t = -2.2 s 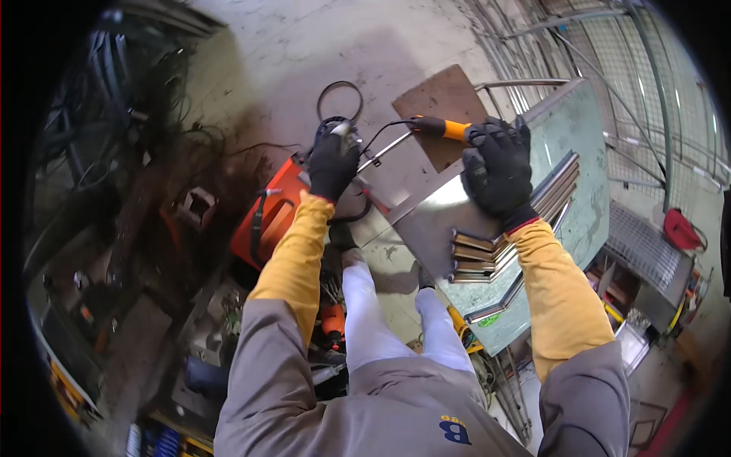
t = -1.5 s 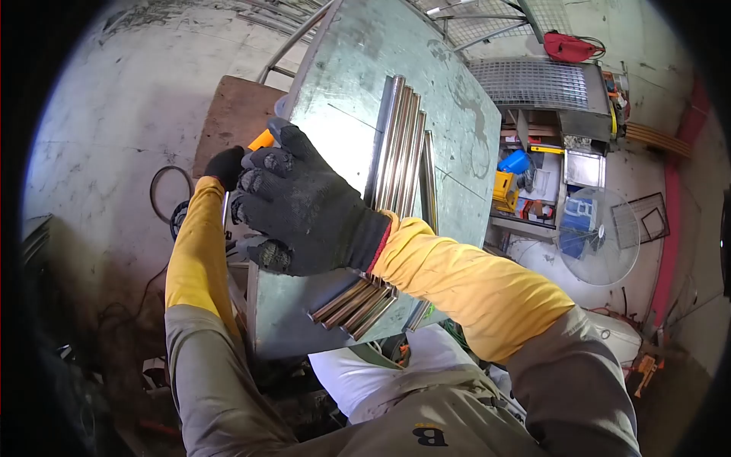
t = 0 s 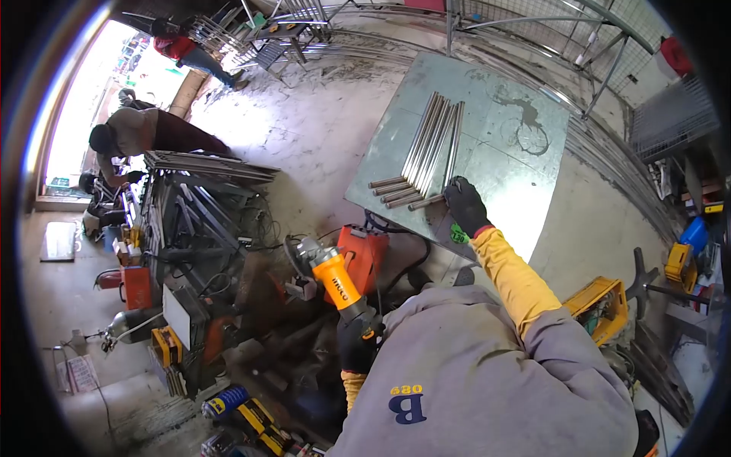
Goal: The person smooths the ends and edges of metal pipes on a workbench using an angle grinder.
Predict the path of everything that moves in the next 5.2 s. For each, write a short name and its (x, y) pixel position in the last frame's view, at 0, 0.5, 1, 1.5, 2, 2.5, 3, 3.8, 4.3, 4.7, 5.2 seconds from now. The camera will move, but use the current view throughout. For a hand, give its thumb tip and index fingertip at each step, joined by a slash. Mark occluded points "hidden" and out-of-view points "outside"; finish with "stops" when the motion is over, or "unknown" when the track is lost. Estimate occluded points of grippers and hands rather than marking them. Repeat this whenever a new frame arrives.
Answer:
orange angle grinder: (336, 282) (484, 245) (580, 304) (540, 351) (575, 355) (585, 310) (581, 302) (544, 269) (538, 269) (526, 253) (519, 253)
bent steel pipe: (413, 146) (413, 146) (413, 146) (408, 141) (436, 199) (491, 236) (460, 239) (420, 184) stops
left hand: (360, 317)/(367, 307) (457, 295)/(451, 276) (416, 164)/(406, 153) (415, 143)/(410, 130) (466, 198)/(467, 196) (505, 235)/(506, 226) (466, 244)/(476, 231) (358, 178)/(363, 186) (360, 168)/(364, 179) (361, 147)/(365, 155) (362, 137)/(367, 144)
right hand: (448, 188)/(451, 187) (469, 267)/(453, 253) (570, 306)/(567, 286) (540, 359)/(538, 344) (573, 363)/(569, 347) (591, 311)/(580, 299) (585, 303)/(578, 292) (545, 267)/(544, 256) (543, 263)/(543, 256) (528, 254)/(528, 248) (526, 252)/(523, 249)

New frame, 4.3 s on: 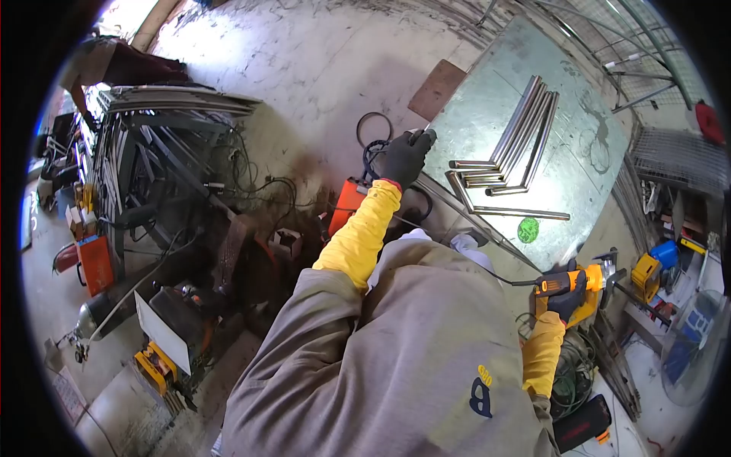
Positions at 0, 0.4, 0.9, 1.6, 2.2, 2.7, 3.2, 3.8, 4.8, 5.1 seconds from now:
orange angle grinder: (580, 280) (576, 266) (572, 267) (570, 268) (568, 267) (564, 267) (566, 272) (563, 272) (561, 275) (565, 270)
left hand: (432, 133)/(429, 146) (430, 104)/(427, 113) (429, 90)/(427, 98) (446, 81)/(435, 75) (440, 70)/(427, 72) (418, 94)/(409, 105) (408, 113)/(398, 129) (407, 115)/(401, 129) stops
right hand: (583, 274)/(578, 264) (573, 262)/(569, 254) (573, 262)/(567, 255) (574, 264)/(566, 256) (572, 265)/(563, 257) (572, 266)/(560, 256) (572, 269)/(560, 262) (567, 270)/(555, 265) (572, 268)/(556, 264) (569, 266)/(560, 261)

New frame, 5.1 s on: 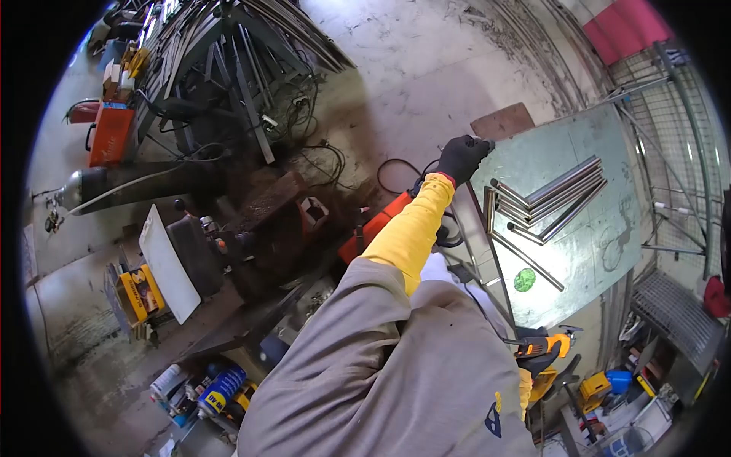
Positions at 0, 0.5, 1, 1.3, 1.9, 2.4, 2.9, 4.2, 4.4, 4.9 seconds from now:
orange angle grinder: (548, 345) (550, 345) (558, 364) (566, 385) (558, 384) (566, 386) (557, 381) (529, 370) stops
bent steel pipe: (513, 250) (513, 250) (513, 250) (513, 250) (513, 250) (513, 250) (523, 253) (527, 280) stops
left hand: (491, 143)/(483, 152) (482, 139)/(477, 151) (474, 139)/(461, 131) (535, 351)/(544, 338) (530, 395)/(526, 387) (522, 397)/(525, 388) (538, 289)/(559, 279) (540, 313)/(554, 318) stops
right hand: (553, 343)/(547, 335) (558, 346)/(548, 335) (559, 362)/(559, 352) (568, 389)/(571, 373) (566, 378)/(564, 365) (571, 382)/(567, 374) (551, 378)/(554, 374) (518, 373)/(528, 369) stops

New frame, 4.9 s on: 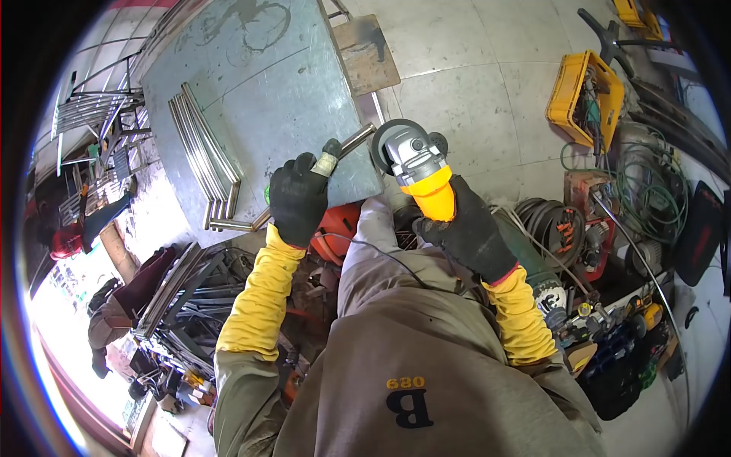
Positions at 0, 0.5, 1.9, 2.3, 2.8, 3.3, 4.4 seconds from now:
left hand: (318, 173)/(337, 141) (322, 173)/(337, 143) (325, 173)/(329, 154) (325, 172)/(337, 141) (324, 171)/(337, 139) (326, 173)/(338, 139) (327, 174)/(325, 155)

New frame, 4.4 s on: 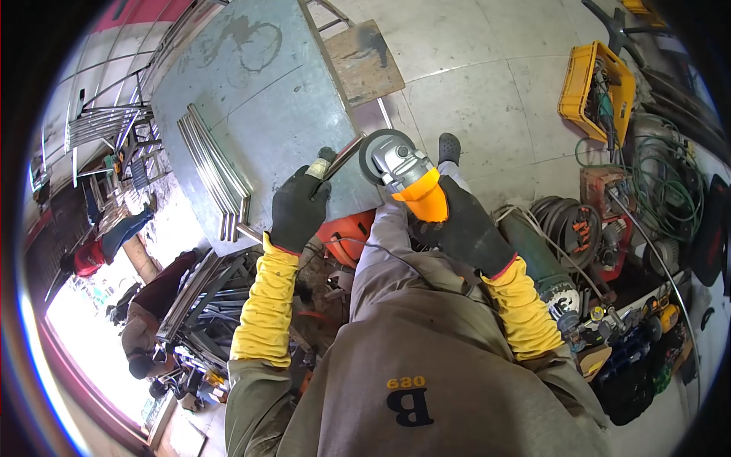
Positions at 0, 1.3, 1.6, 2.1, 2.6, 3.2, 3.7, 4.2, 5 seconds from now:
left hand: (327, 186)/(324, 169) (328, 187)/(327, 164) (326, 188)/(324, 163) (327, 187)/(324, 163) (324, 185)/(322, 152) (326, 184)/(325, 156) (327, 182)/(325, 163) stops

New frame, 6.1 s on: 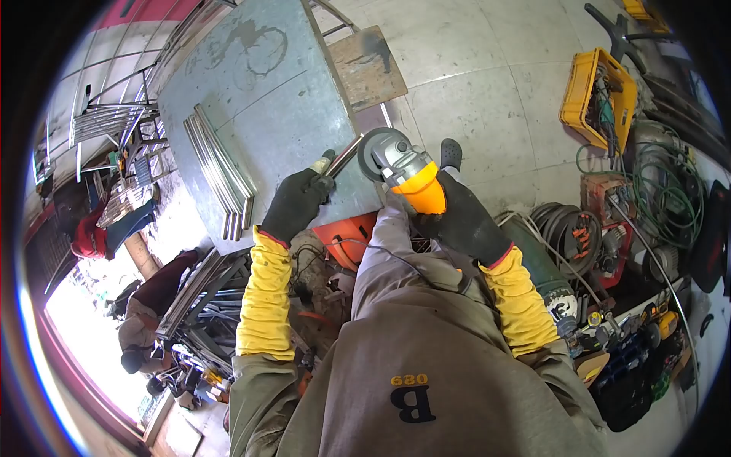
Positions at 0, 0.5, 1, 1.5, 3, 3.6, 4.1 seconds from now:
left hand: (326, 179)/(328, 187) (323, 180)/(325, 162) (325, 180)/(324, 165) (325, 178)/(326, 161) (318, 172)/(328, 175) stops

